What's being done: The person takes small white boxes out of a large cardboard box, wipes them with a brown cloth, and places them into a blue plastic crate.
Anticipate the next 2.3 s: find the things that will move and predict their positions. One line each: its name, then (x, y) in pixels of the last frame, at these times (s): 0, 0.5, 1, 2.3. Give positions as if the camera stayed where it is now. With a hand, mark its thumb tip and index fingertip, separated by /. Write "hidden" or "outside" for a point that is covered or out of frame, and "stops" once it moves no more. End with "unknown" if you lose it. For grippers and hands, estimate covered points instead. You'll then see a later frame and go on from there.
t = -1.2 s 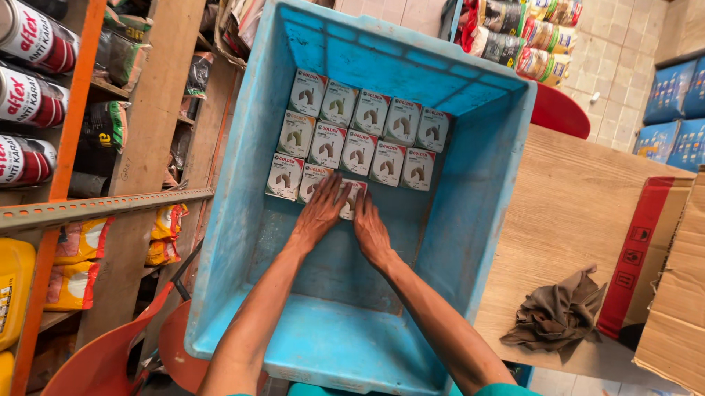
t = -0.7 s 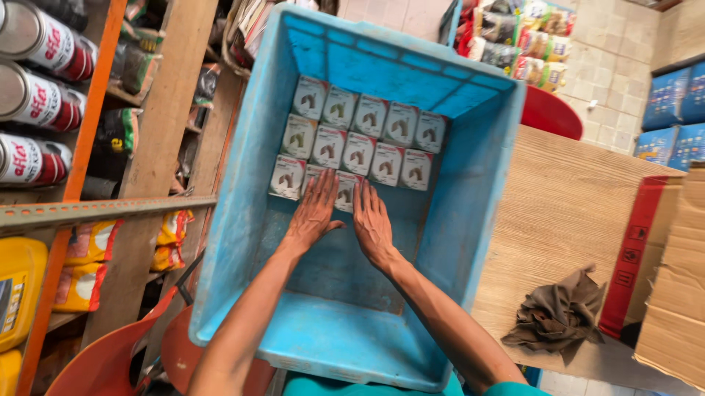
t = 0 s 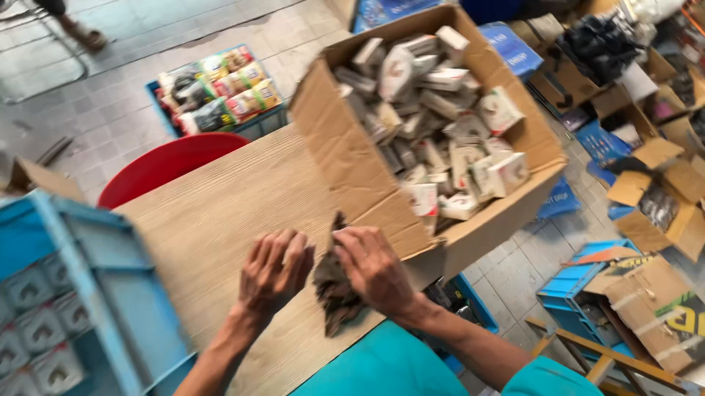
small white product box: (444, 78) (444, 78) (445, 73) (307, 265)
left hand: (314, 246)/(306, 234) (434, 143)/(442, 133) (431, 115)/(446, 53) (287, 284)/(303, 231)
right hand: (335, 249)/(332, 235) (469, 177)/(477, 153) (439, 89)/(450, 54) (325, 293)/(316, 247)

